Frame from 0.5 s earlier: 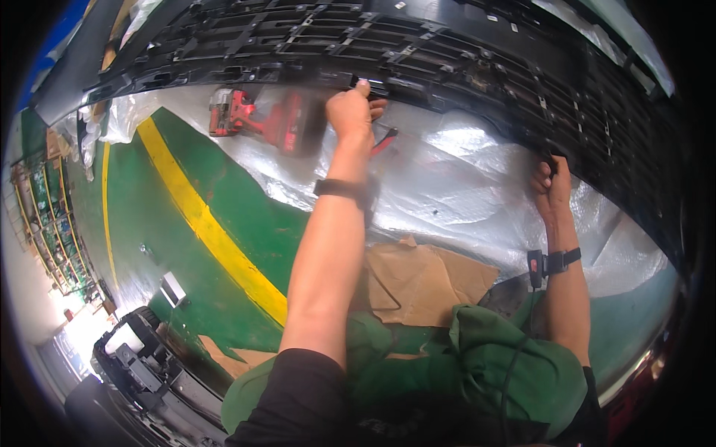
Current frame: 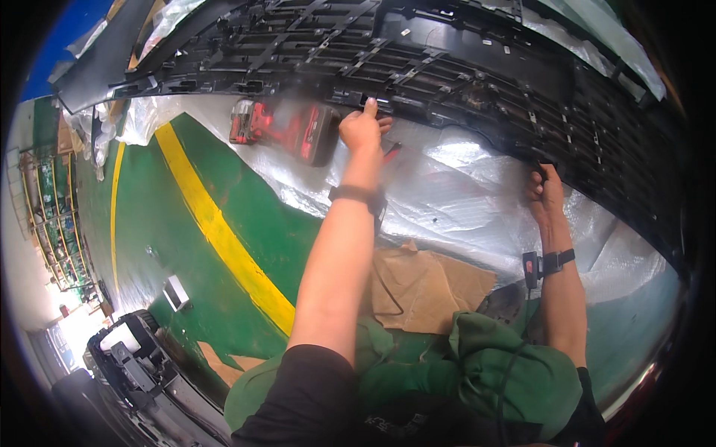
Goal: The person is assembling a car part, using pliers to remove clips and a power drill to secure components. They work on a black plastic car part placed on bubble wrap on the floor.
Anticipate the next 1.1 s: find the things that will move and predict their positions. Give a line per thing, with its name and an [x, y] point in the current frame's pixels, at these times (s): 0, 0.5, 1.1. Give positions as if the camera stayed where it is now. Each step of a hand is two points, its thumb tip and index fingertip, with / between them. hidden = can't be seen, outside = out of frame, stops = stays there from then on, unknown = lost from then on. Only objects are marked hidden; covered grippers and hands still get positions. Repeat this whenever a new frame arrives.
black plastic car bumper with grille: [475, 76] [487, 94] [457, 73]
left hand: [372, 100]/[377, 110] [343, 111]/[344, 111] [395, 114]/[388, 127]
right hand: [541, 162]/[537, 169] [486, 169]/[477, 182] [580, 244]/[573, 238]

